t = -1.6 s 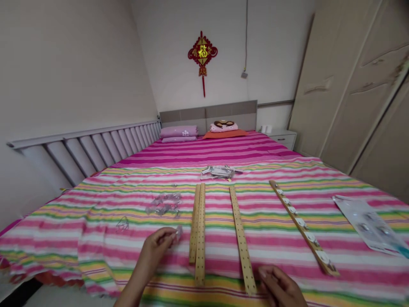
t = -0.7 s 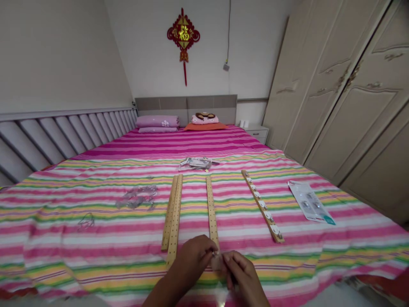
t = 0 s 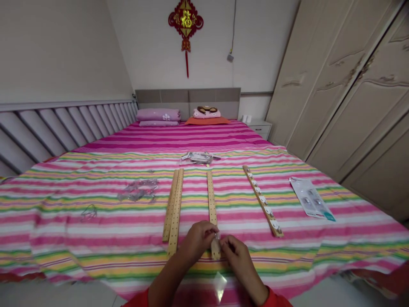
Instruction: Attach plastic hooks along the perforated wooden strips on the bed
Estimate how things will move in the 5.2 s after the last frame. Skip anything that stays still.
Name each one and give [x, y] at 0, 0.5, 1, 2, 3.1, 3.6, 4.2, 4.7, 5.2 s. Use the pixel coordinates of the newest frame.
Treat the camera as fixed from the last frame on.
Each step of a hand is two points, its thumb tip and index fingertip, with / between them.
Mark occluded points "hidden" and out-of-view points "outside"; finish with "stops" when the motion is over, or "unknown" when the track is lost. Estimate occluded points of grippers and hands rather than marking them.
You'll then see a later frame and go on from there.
clear plastic adhesive hook: [217, 238] [208, 226] [214, 232] [214, 243] [215, 245] [216, 246] [206, 230] stops
left hand: [213, 235]/[220, 233] [210, 226]/[206, 230] [217, 236]/[214, 240] [212, 235]/[210, 238] [212, 236]/[210, 240] [213, 236]/[212, 241] [204, 220]/[203, 227] [179, 208]/[180, 211] [153, 197]/[151, 202]
right hand: [219, 240]/[222, 249] [221, 237]/[221, 237] [220, 233]/[220, 238] [217, 236]/[221, 244] [217, 234]/[223, 244] [217, 237]/[219, 244] [207, 222]/[212, 231] [210, 220]/[212, 230] [212, 218]/[212, 222]

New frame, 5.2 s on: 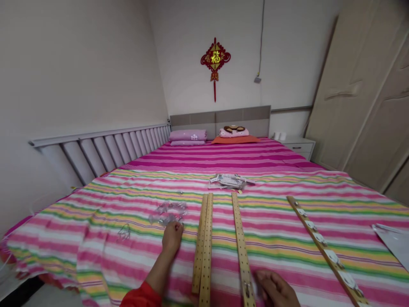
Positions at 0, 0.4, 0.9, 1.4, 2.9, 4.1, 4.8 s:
clear plastic adhesive hook: [178, 223] [188, 236] [232, 272] [244, 283] [243, 251] [243, 256] [245, 260]
left hand: [183, 224]/[180, 230] [188, 232]/[187, 234] [231, 268]/[231, 267] [242, 277]/[240, 279] [238, 250]/[239, 252] [238, 252]/[235, 250] [201, 232]/[201, 232]
right hand: [257, 272]/[254, 276] [251, 267]/[250, 274] [255, 276]/[250, 285] [252, 288]/[252, 294] [246, 246]/[248, 249] [244, 245]/[250, 246] [250, 244]/[251, 251]

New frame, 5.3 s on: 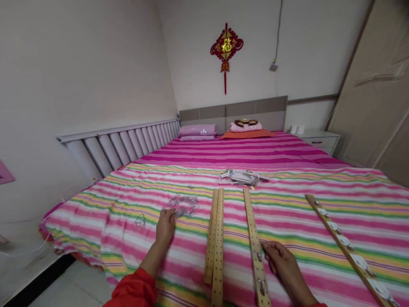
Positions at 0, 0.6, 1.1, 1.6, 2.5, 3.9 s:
clear plastic adhesive hook: [174, 211] [170, 207] [171, 204] [188, 207] [261, 255] [265, 245]
left hand: [173, 214]/[176, 210] [170, 209]/[169, 209] [170, 202]/[169, 203] [184, 207]/[184, 204] [254, 245]/[251, 247] [255, 236]/[256, 237]
right hand: [263, 241]/[263, 248] [263, 241]/[264, 248] [263, 242]/[264, 248] [264, 241]/[265, 247] [272, 270]/[263, 263] [272, 239]/[272, 246]

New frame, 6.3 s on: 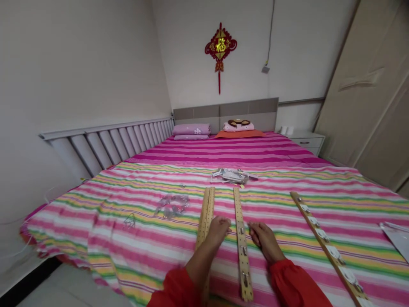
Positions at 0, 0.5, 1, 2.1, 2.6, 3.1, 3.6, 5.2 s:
clear plastic adhesive hook: hidden hidden [174, 219] [229, 242] [240, 234] [242, 213] stops
right hand: [248, 220]/[252, 231] [247, 221]/[250, 226] [248, 221]/[250, 226] [237, 242]/[232, 246] [246, 234]/[246, 239] [247, 214]/[247, 217] [244, 212]/[246, 216] [244, 212]/[248, 219]

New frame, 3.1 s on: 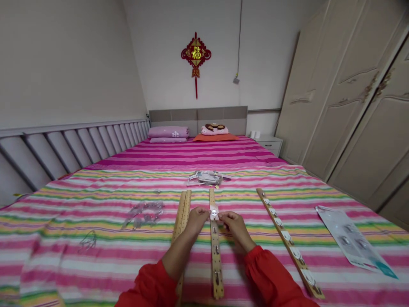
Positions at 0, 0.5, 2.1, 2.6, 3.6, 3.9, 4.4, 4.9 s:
clear plastic adhesive hook: hidden hidden hidden hidden hidden hidden [154, 222] [150, 230]
right hand: [218, 214]/[219, 217] [218, 212]/[219, 216] [217, 212]/[221, 219] [218, 215]/[220, 221] [218, 215]/[220, 221] [218, 215]/[221, 221] [219, 215]/[221, 221] [196, 215]/[198, 217]

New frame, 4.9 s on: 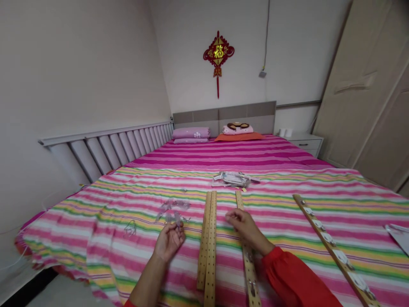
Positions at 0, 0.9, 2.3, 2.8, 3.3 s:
clear plastic adhesive hook: [178, 223] [191, 226] [233, 229] [249, 216] [245, 208]
clear plastic adhesive hook: [180, 226] [185, 225] [192, 227] stops
left hand: [178, 225]/[177, 223] [182, 225]/[179, 225] [230, 235]/[234, 233] [240, 209]/[241, 211] [242, 205]/[241, 207]
right hand: [226, 217]/[228, 219] [197, 231]/[199, 223] [235, 229]/[235, 236] [254, 215]/[256, 220] [249, 208]/[251, 212]

